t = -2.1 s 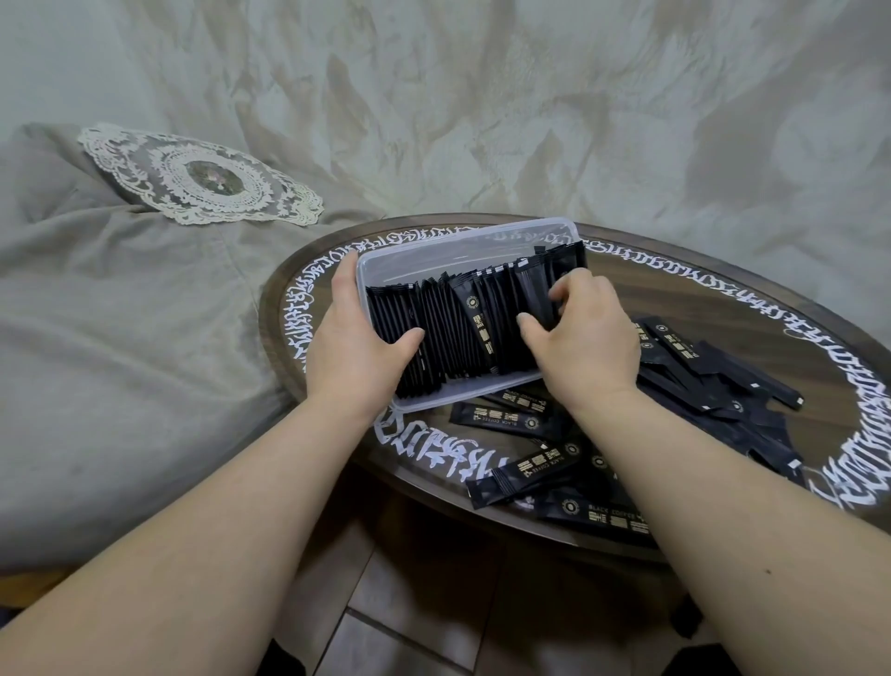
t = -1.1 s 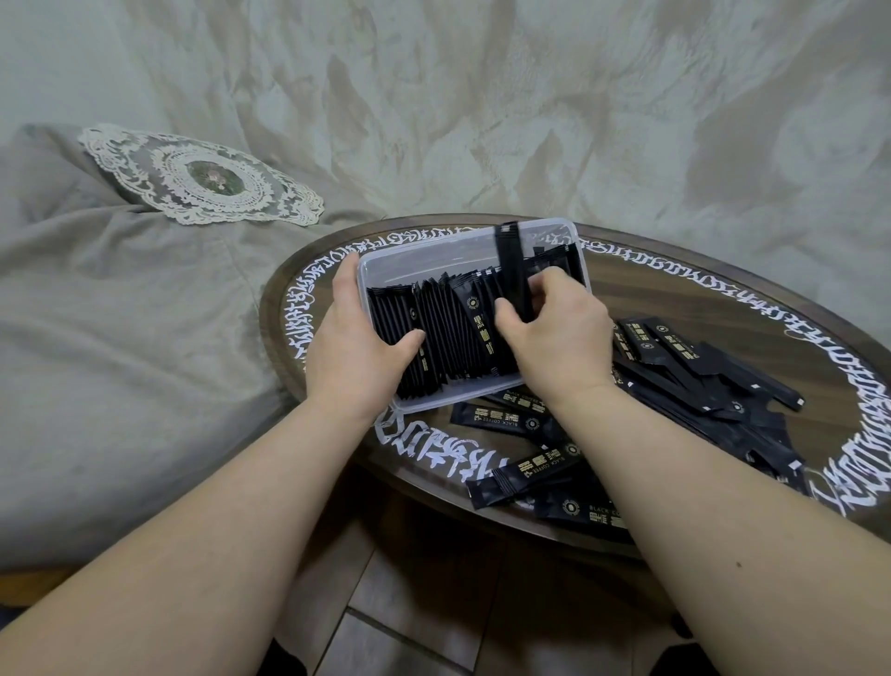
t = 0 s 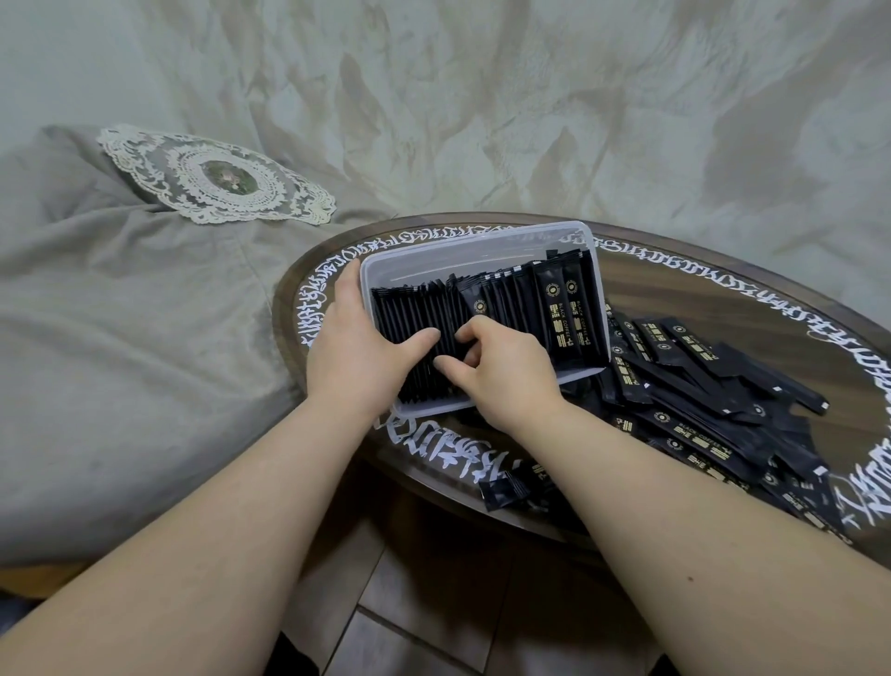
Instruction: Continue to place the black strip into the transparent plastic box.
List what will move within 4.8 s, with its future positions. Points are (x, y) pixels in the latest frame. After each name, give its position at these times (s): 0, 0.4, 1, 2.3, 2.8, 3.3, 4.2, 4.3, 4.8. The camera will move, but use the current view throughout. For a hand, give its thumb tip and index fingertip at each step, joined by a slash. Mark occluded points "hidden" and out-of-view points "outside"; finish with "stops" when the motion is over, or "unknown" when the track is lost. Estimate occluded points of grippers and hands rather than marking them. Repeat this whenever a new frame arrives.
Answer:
transparent plastic box: (486, 316) (474, 318) (474, 320) (475, 314) (475, 315) (474, 315) (453, 324) stops
row of black stick sachets: (482, 325) (475, 326) (474, 327) (474, 326) (473, 326) (472, 326) (454, 336) stops
left hand: (432, 326)/(359, 254) (436, 322)/(371, 236) (446, 330)/(379, 240) (440, 333)/(376, 240) (441, 334)/(377, 239) (443, 334)/(376, 240) (450, 332)/(406, 234) (452, 335)/(405, 233) (426, 324)/(415, 275)
right hand: (433, 353)/(454, 329) (433, 361)/(437, 325) (486, 338)/(530, 293) (447, 342)/(479, 297) (453, 336)/(476, 314) (461, 330)/(471, 322) (468, 357)/(447, 327) (473, 355)/(447, 328) (481, 350)/(448, 323)

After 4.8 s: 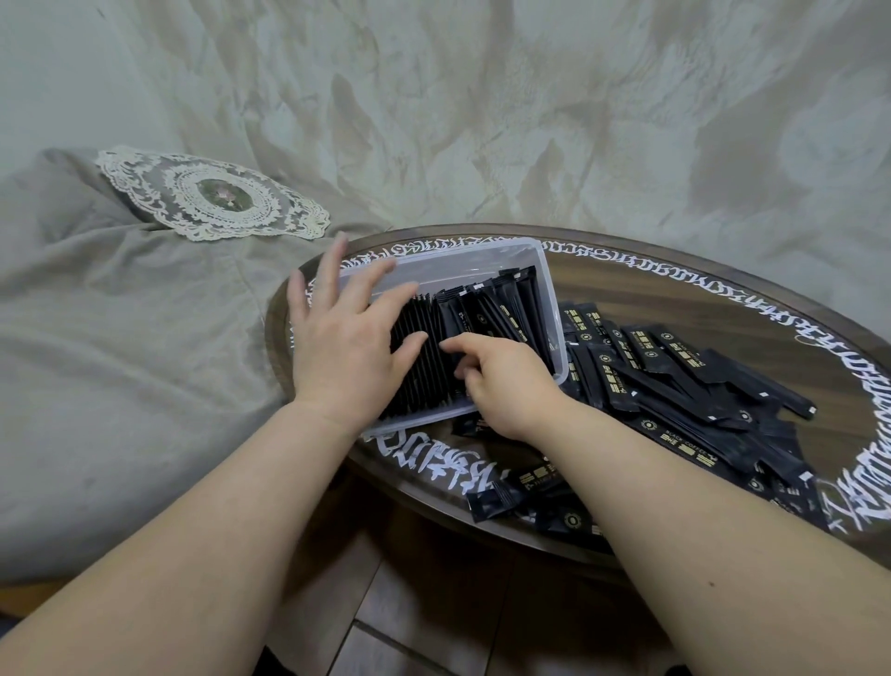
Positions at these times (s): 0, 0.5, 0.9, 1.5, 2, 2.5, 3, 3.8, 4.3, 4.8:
left hand: (413, 337)/(401, 289) (434, 350)/(402, 302) (433, 357)/(400, 296) (431, 354)/(400, 294) (430, 355)/(402, 298) (430, 354)/(403, 297) (429, 354)/(400, 295) (426, 357)/(409, 310) (427, 356)/(406, 306) (430, 355)/(405, 302)
right hand: (468, 362)/(436, 335) (472, 366)/(432, 340) (479, 353)/(470, 331) (449, 356)/(492, 326) (453, 362)/(490, 324) (470, 353)/(486, 336) (450, 348)/(485, 334) (440, 369)/(484, 329) (443, 363)/(482, 330) (447, 362)/(463, 340)

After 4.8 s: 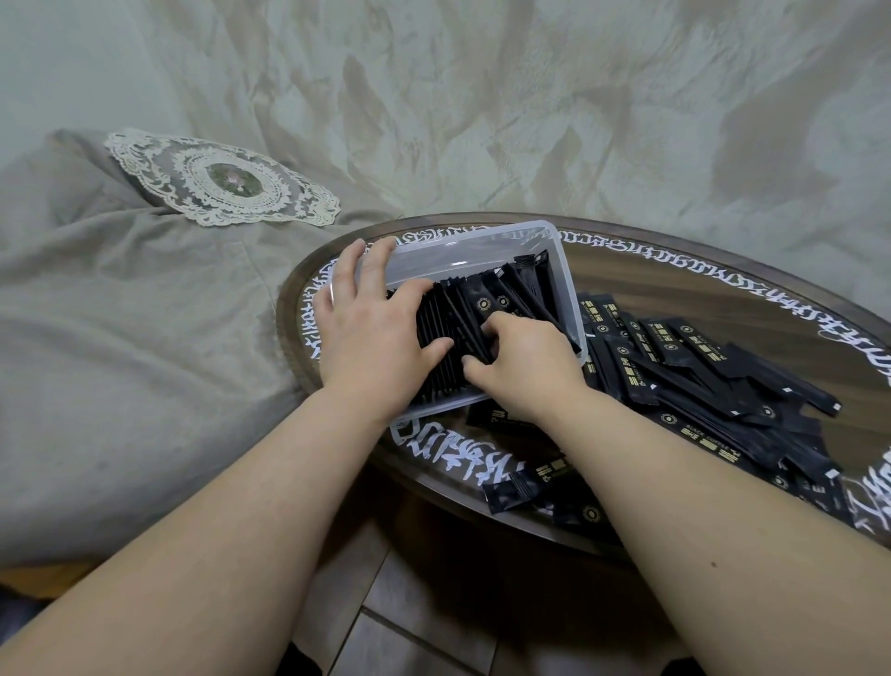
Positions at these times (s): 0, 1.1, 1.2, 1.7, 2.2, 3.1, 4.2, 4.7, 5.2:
left hand: (445, 344)/(421, 289) (445, 345)/(421, 289) (445, 346)/(420, 288) (444, 347)/(419, 291) (445, 344)/(421, 287) (446, 338)/(417, 287) (443, 345)/(420, 288) (443, 344)/(417, 287) (462, 337)/(453, 290)
right hand: (463, 352)/(479, 330) (456, 338)/(478, 320) (453, 339)/(476, 325) (455, 342)/(480, 324) (449, 343)/(474, 327) (456, 336)/(476, 341) (489, 317)/(496, 316) (476, 328)/(473, 323) (473, 350)/(466, 323)

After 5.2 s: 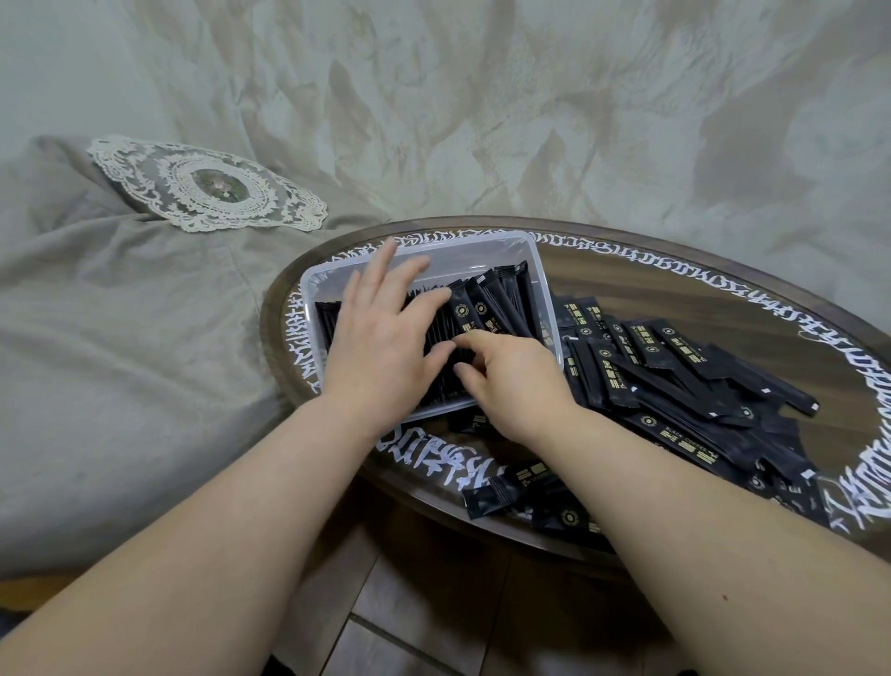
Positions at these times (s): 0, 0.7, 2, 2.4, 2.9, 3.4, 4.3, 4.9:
transparent plastic box: (433, 325) (428, 328) (428, 328) (427, 329) (429, 329) (427, 329) (428, 329) (407, 336)
row of black stick sachets: (432, 339) (426, 342) (427, 342) (426, 341) (427, 342) (426, 342) (426, 342) (405, 349)
left hand: (443, 342)/(433, 295) (453, 347)/(438, 288) (448, 349)/(430, 287) (441, 340)/(434, 280) (450, 345)/(455, 291) (458, 356)/(453, 295) (460, 356)/(453, 292) (446, 348)/(431, 292)
right hand: (453, 355)/(446, 327) (504, 326)/(508, 306) (460, 348)/(478, 330) (460, 350)/(472, 312) (463, 353)/(467, 319) (501, 335)/(505, 308) (470, 347)/(481, 333) (456, 362)/(455, 335)

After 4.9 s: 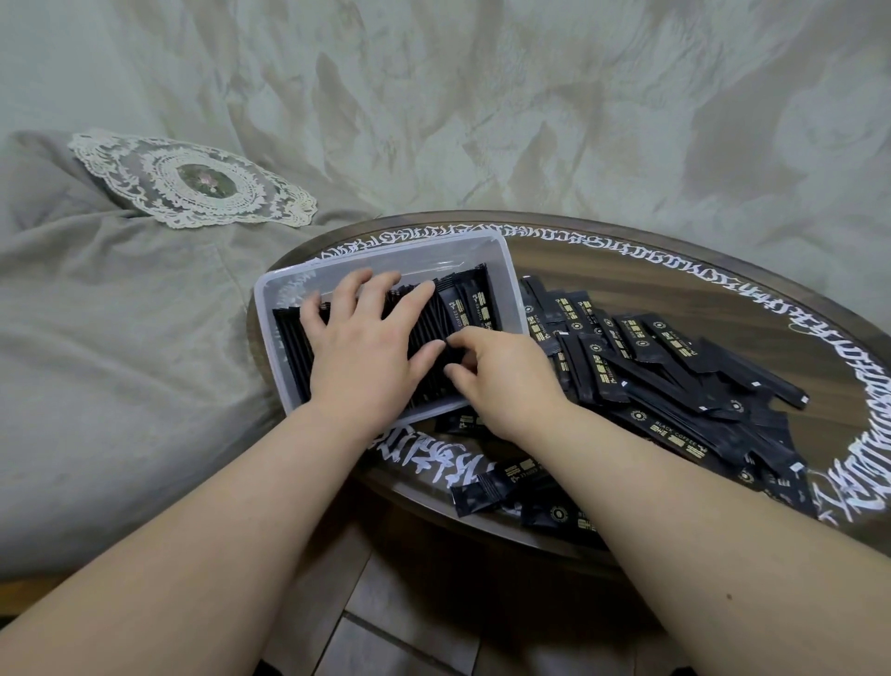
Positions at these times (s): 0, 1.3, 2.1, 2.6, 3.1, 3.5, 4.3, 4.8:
right hand: (445, 358)/(444, 331) (476, 331)/(482, 331) (459, 346)/(473, 329) (456, 338)/(480, 324) (464, 349)/(472, 314) (467, 349)/(474, 339) (473, 340)/(484, 328) (464, 334)/(477, 316)

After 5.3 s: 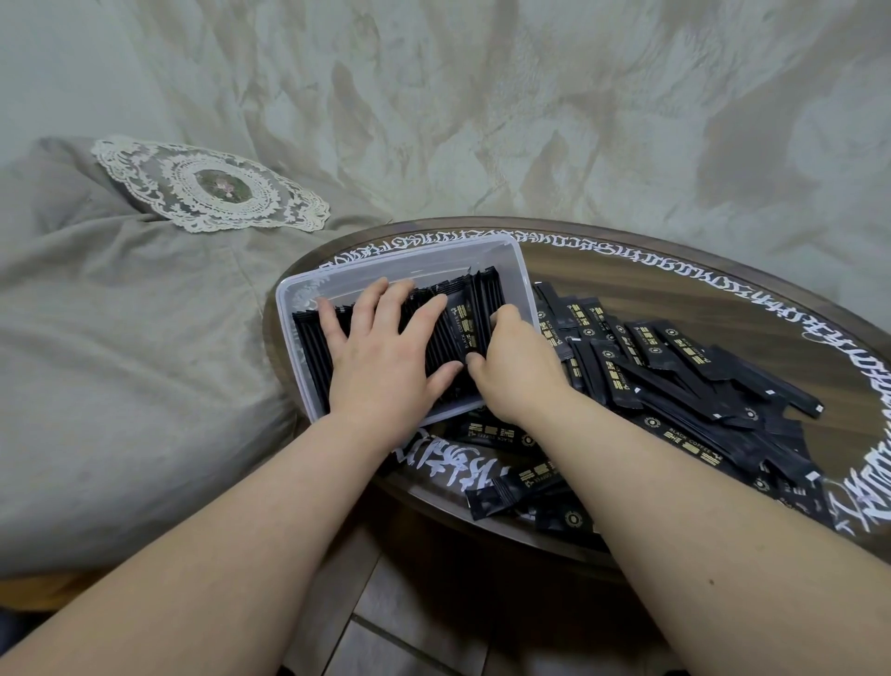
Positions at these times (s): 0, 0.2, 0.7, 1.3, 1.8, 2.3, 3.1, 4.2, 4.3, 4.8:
left hand: (452, 363)/(432, 296) (451, 365)/(433, 298) (450, 360)/(430, 293) (450, 362)/(428, 292) (451, 362)/(438, 285) (466, 358)/(439, 290) (457, 365)/(434, 290) (460, 364)/(426, 283) stops
right hand: (469, 347)/(490, 322) (470, 347)/(491, 324) (469, 344)/(486, 333) (470, 340)/(481, 320) (482, 328)/(491, 344) (494, 323)/(493, 328) (463, 335)/(471, 325) (461, 359)/(476, 310) (460, 364)/(476, 319) (461, 355)/(474, 297)

